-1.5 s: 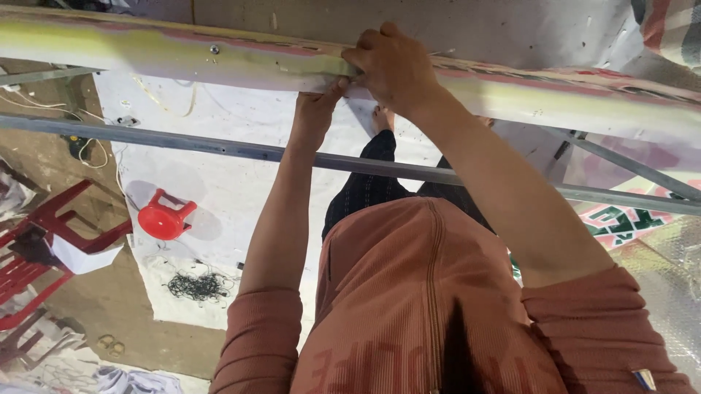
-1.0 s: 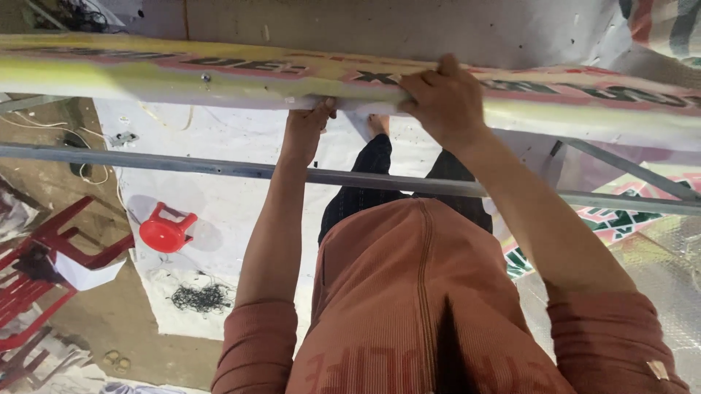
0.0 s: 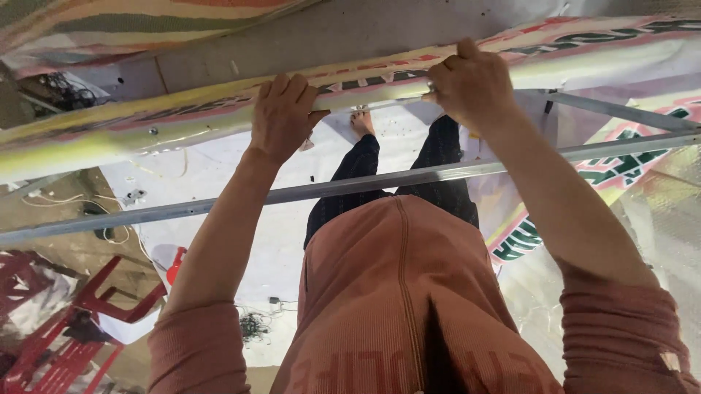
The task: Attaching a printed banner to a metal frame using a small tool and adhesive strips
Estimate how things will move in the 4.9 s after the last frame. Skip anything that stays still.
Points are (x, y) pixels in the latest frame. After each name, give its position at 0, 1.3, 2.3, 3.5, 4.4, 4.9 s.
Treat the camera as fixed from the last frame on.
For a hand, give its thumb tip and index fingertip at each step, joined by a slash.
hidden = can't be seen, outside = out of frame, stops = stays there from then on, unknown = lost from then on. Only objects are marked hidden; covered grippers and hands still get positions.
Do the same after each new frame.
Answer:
printed yellow and pink banner: (356, 85) (371, 82) (417, 74) (371, 79) (385, 83) (388, 76)
left hand: (326, 111)/(310, 97) (331, 106)/(326, 95) (404, 94)/(384, 86) (402, 97)/(404, 82) (451, 97)/(456, 69) (452, 91)/(458, 68)
right hand: (429, 97)/(436, 75) (432, 84)/(442, 78) (515, 70)/(514, 67) (483, 89)/(514, 65) (565, 55)/(571, 62) (578, 72)/(588, 44)

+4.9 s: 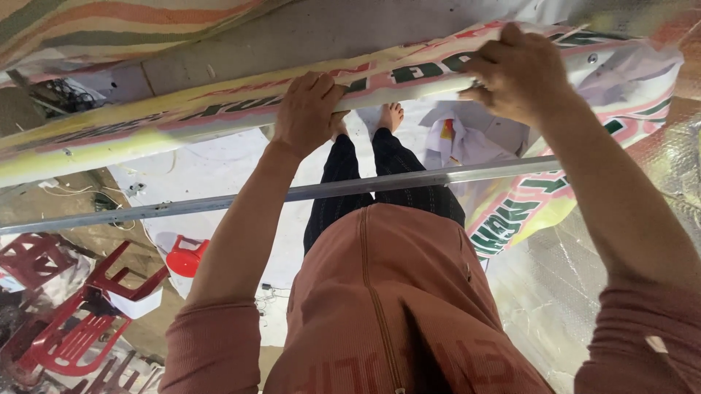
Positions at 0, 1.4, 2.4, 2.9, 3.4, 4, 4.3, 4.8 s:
printed yellow and pink banner: (268, 103) (256, 108) (196, 125) (184, 125) (182, 125) (192, 122) (199, 121) (208, 115)
left hand: (344, 112)/(341, 92) (264, 125)/(250, 114) (220, 131)/(204, 114) (189, 134)/(172, 123) (195, 133)/(183, 117) (208, 132)/(185, 123) (199, 131)/(175, 124) (201, 128)/(178, 122)
right hand: (459, 95)/(464, 68) (313, 121)/(319, 99) (226, 114)/(221, 117) (200, 131)/(192, 120) (194, 123)/(183, 122) (214, 112)/(217, 119) (222, 115)/(224, 120) (288, 107)/(288, 104)

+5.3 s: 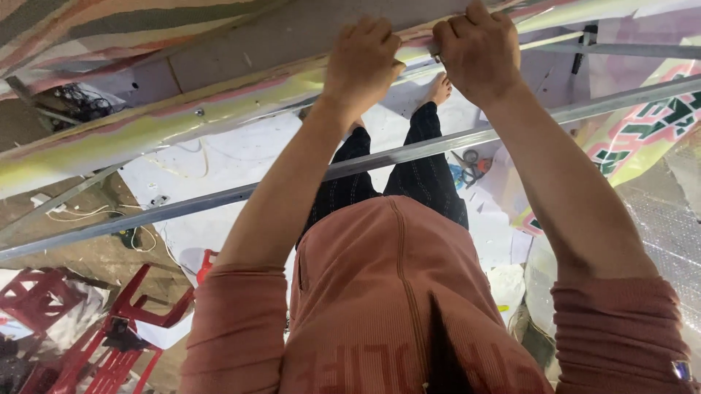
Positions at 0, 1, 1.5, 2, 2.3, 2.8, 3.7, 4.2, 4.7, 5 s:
printed yellow and pink banner: (350, 66) (441, 29) (493, 13) (514, 7) (531, 9) (520, 14) (511, 20) (544, 15) stops
left hand: (400, 66)/(388, 44) (417, 51)/(394, 41) (492, 35)/(455, 27) (475, 40)/(442, 36) (500, 38)/(484, 24) (479, 46)/(478, 27) (486, 49)/(485, 34) (485, 43)/(481, 31) (481, 46)/(479, 25) outside
right hand: (438, 32)/(445, 34) (522, 15)/outside (554, 22)/outside outside outside (580, 13)/outside (669, 23)/(646, 25) outside/(698, 14) outside outside

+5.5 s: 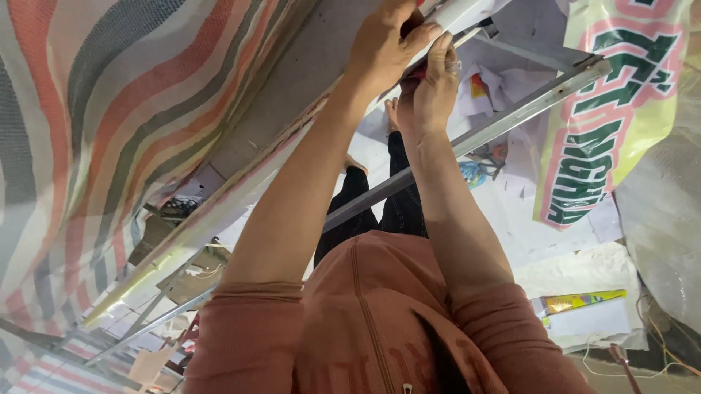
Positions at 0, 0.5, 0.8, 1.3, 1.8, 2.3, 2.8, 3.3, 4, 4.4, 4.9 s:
printed yellow and pink banner: (307, 123) (307, 113) (308, 114) (294, 148) (269, 115) stops
small red-handled screwdriver: (418, 72) (434, 60) (433, 57) (431, 58) (441, 150) (361, 229) (308, 282) (269, 320) (241, 349) (251, 346) (278, 329)
left hand: (435, 27)/(425, 22) (439, 17)/(414, 32) outside (357, 98)/(360, 66) (271, 224)/(275, 210) (246, 272)/(235, 258) (273, 294)/(268, 286) (277, 302)/(281, 292) (263, 321)/(257, 319) (262, 325)/(257, 325) (266, 330)/(267, 328)
right hand: (446, 35)/(429, 47) (462, 19)/(452, 37) (466, 16)/(453, 53) (463, 19)/(450, 30) (495, 127)/(481, 106) (301, 264)/(298, 261) (258, 314)/(250, 315) (264, 315)/(259, 318) (237, 350)/(245, 338) (247, 345)/(253, 334) (281, 323)/(280, 317)

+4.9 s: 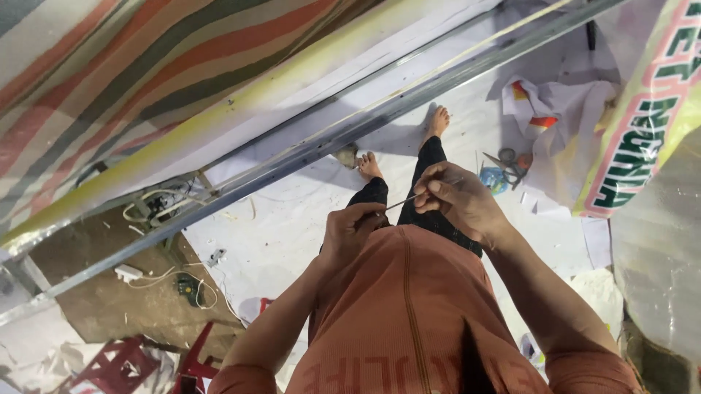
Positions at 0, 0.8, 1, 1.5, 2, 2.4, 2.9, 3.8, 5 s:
printed yellow and pink banner: (296, 79) (296, 79) (296, 79) (296, 79) (250, 102) (235, 123) stops
small red-handled screwdriver: (416, 197) (445, 241) (431, 238) (347, 207) (290, 182) (345, 164) (353, 148) (349, 144) (335, 145)
left hand: (378, 215)/(386, 208) (424, 247)/(427, 237) (410, 241)/(416, 233) (246, 208)/(245, 197) (229, 116)/(222, 105) (246, 133)/(241, 116) (281, 187)/(273, 173) (286, 190)/(273, 180) (286, 190)/(273, 178)
right hand: (429, 182)/(423, 180) (457, 241)/(448, 248) (442, 240)/(429, 245) (351, 210)/(346, 204) (295, 192)/(292, 183) (352, 173)/(347, 163) (360, 145)/(362, 148) (363, 141)/(354, 138) (352, 129)/(343, 134)

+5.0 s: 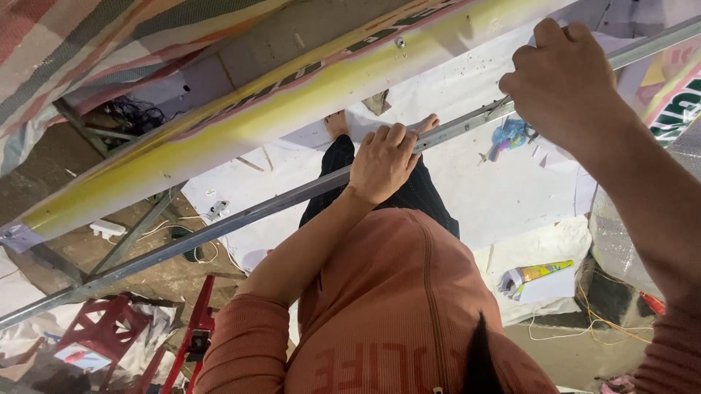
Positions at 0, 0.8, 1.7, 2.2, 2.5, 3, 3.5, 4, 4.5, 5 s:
printed yellow and pink banner: (350, 74) (350, 74) (350, 74) (350, 74) (380, 48) (388, 45) (394, 50) (390, 50) (385, 47) (392, 46)
small red-handled screwdriver: (504, 102) (502, 100) (541, 36) (458, 82) (461, 75) (480, 20) (457, 68) (449, 63) (434, 51) (418, 55)
left hand: (415, 152)/(409, 138) (416, 150)/(409, 138) (416, 152)/(412, 131) (368, 103)/(375, 82) (387, 37)/(376, 14) (397, 53)/(383, 27) (393, 59)/(381, 36) (393, 58)/(382, 27) (391, 57)/(381, 42) (396, 51)/(384, 34)
right hand: (540, 84)/(522, 89) (532, 92)/(516, 98) (548, 53)/(521, 59) (466, 90)/(462, 99) (469, 86)/(461, 84) (468, 22)/(474, 29) (427, 53)/(431, 79) (412, 58)/(403, 68) (400, 47)/(404, 70) (423, 26)/(418, 13)

